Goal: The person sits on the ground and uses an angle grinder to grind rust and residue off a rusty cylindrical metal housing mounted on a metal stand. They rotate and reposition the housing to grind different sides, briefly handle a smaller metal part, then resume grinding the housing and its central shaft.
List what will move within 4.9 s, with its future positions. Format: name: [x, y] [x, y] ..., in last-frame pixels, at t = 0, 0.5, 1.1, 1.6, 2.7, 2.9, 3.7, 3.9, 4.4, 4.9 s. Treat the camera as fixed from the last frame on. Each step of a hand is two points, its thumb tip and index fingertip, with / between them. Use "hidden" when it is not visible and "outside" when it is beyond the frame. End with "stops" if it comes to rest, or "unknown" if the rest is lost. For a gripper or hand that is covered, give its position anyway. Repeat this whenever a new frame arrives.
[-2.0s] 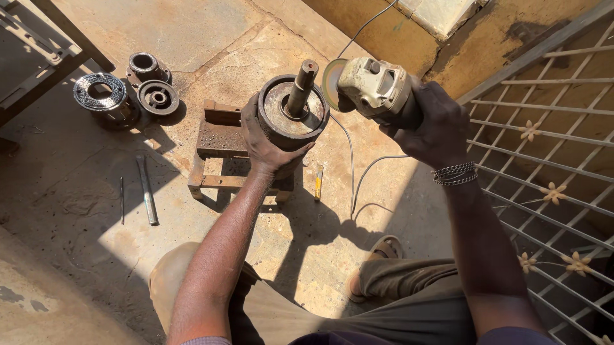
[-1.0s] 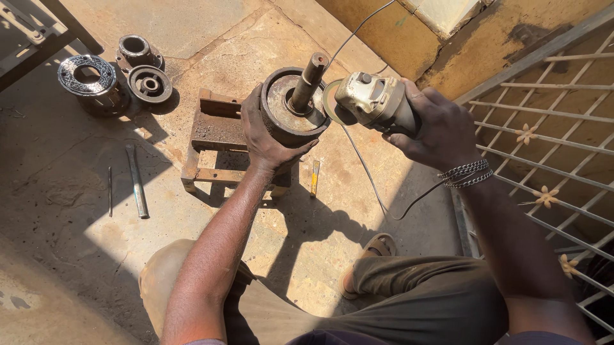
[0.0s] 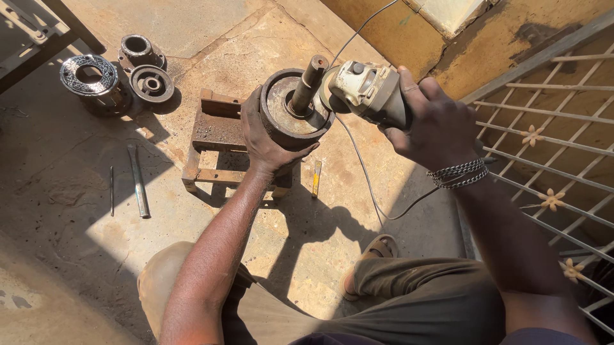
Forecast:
angle grinder: [372, 93] [376, 90] [352, 74] [351, 67] [367, 62] [400, 71] [369, 78] [364, 90] [366, 99] [368, 89]
left hand: [319, 141]/[262, 89] [320, 142]/[263, 89] [316, 145]/[258, 92] [316, 145]/[260, 93] [316, 142]/[259, 91] [324, 133]/[254, 87] [312, 136]/[239, 72] [312, 137]/[245, 81] [315, 133]/[251, 78] [314, 135]/[251, 78]
right hand: [388, 137]/[406, 71] [387, 135]/[406, 68] [368, 111]/[382, 46] [364, 104]/[382, 38] [373, 103]/[398, 48] [389, 103]/[410, 76] [370, 118]/[394, 71] [374, 127]/[392, 77] [379, 135]/[396, 82] [375, 133]/[397, 79]

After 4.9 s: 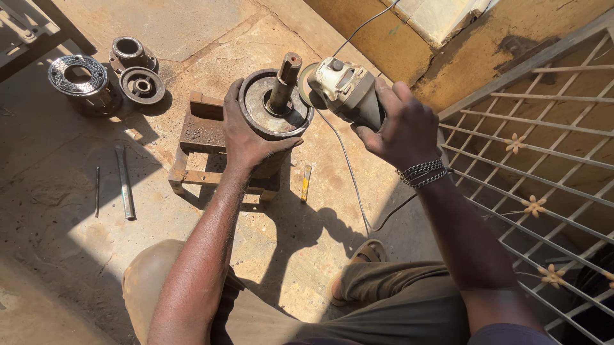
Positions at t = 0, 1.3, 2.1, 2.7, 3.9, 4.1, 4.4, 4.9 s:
angle grinder: [352, 94] [357, 89] [352, 84] [365, 82] [350, 109] [348, 87] [345, 83] [357, 82]
left hand: [301, 139]/[239, 81] [286, 133]/[241, 66] [289, 136]/[243, 70] [300, 137]/[236, 86] [282, 143]/[251, 71] [282, 145]/[250, 71] [283, 145]/[249, 71] [289, 139]/[239, 76]
right hand: [359, 137]/[380, 85] [364, 132]/[387, 82] [361, 128]/[378, 65] [368, 123]/[393, 68] [360, 141]/[379, 83] [358, 134]/[378, 74] [355, 125]/[374, 68] [364, 123]/[387, 69]

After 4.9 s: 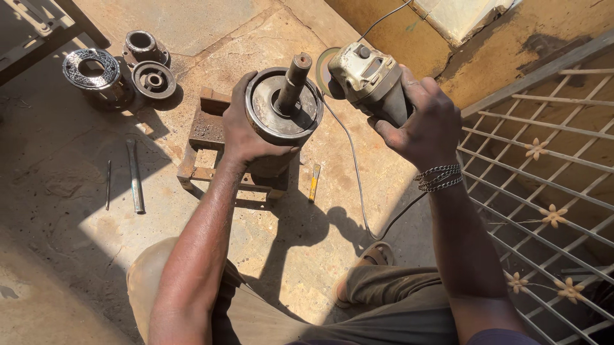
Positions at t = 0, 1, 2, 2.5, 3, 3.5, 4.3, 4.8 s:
angle grinder: [371, 82] [354, 93] [378, 87] [341, 70] [347, 79] [357, 102] [352, 113] [388, 81]
left hand: [298, 140]/[250, 74] [293, 147]/[256, 71] [292, 135]/[251, 63] [285, 145]/[262, 71] [288, 150]/[266, 73] [288, 148]/[264, 70] [285, 146]/[261, 70] [307, 135]/[247, 79]
right hand: [376, 126]/[404, 70] [367, 136]/[387, 74] [383, 127]/[413, 74] [355, 115]/[373, 54] [358, 120]/[377, 59] [368, 140]/[389, 81] [370, 151]/[388, 85] [385, 123]/[418, 74]

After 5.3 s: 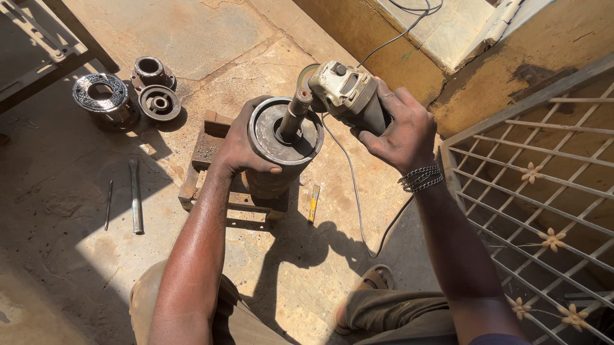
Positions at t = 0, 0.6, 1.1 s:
angle grinder: [349, 96] [350, 106] [356, 117]
right hand: [360, 134]/[377, 79] [358, 140]/[374, 86] [366, 152]/[382, 98]

